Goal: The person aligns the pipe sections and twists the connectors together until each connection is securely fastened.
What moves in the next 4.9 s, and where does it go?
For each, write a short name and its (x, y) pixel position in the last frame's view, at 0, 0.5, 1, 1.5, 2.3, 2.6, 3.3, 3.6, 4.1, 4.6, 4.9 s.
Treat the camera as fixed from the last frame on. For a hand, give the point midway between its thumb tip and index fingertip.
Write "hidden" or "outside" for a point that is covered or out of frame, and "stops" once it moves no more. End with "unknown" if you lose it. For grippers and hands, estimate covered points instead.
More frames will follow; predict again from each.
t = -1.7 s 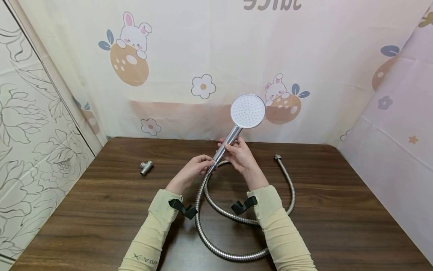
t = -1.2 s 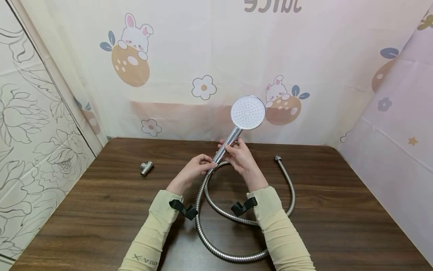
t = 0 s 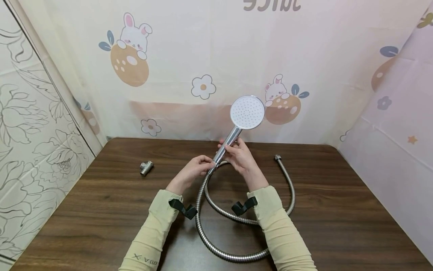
chrome handheld shower head: (238, 126) (238, 126) (238, 125) (238, 126) (237, 128) (237, 128) (231, 134) (227, 140) (223, 143) (218, 147) (217, 147)
left hand: (221, 164) (220, 162) (222, 162) (221, 164) (221, 164) (222, 164) (216, 169) (214, 172) (213, 175) stops
right hand: (233, 140) (233, 139) (233, 137) (234, 139) (232, 141) (233, 140) (227, 148) (224, 153) (221, 158) (220, 161) (218, 161)

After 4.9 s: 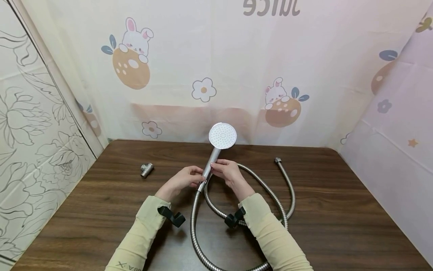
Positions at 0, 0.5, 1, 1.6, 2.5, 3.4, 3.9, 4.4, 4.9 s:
chrome handheld shower head: (217, 149) (213, 149) (212, 151) (210, 154) (206, 157) (205, 161) stops
left hand: (211, 177) (211, 176) (211, 177) (210, 178) (209, 181) (208, 182) (208, 182) (206, 183) (206, 186)
right hand: (218, 164) (217, 165) (216, 166) (215, 168) (212, 170) (212, 173) (212, 174) stops

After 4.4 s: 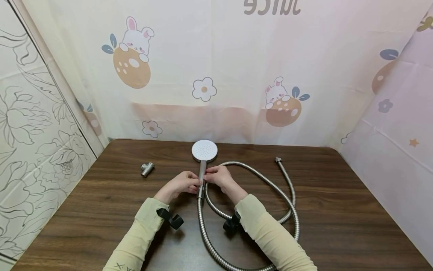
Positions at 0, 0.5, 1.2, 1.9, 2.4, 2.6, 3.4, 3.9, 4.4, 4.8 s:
left hand: (207, 182) (206, 185) (205, 185) (198, 177) (188, 172) (184, 171) (170, 165) (161, 164) (156, 165) (155, 166)
right hand: (210, 175) (210, 176) (217, 173) (231, 166) (243, 163) (248, 162) (263, 162) (270, 163) (280, 161) (286, 161)

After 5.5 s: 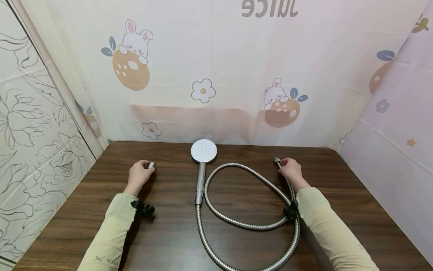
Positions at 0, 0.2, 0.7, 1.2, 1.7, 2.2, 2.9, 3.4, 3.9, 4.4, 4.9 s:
small metal T-shaped valve: (150, 166) (150, 165) (151, 167) (148, 168) (150, 166) (153, 163) (157, 161) (158, 161) (161, 162) (165, 163) (169, 162)
left hand: (156, 165) (157, 165) (156, 163) (153, 164) (156, 162) (159, 161) (161, 158) (164, 158) (167, 159) (171, 159) (175, 159)
right hand: (288, 167) (289, 167) (289, 166) (289, 165) (290, 163) (290, 161) (287, 158) (287, 154) (287, 153) (282, 151) (277, 151)

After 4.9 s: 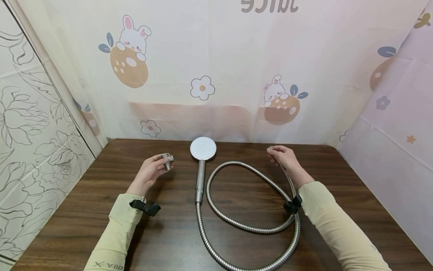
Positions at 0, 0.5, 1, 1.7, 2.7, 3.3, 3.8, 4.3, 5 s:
flexible metal shower hose: (226, 221) (225, 226) (224, 226) (223, 228) (222, 232) (221, 235) stops
small metal T-shaped valve: (168, 160) (172, 160) (177, 160) (184, 160) (192, 161) (202, 160) (208, 159) (212, 159) (217, 159)
left hand: (174, 157) (178, 157) (183, 157) (189, 158) (198, 159) (206, 159) (212, 158) (217, 157) (221, 157)
right hand: (276, 149) (269, 148) (265, 149) (257, 152) (250, 155) (246, 156) (244, 157) (242, 158) (238, 162)

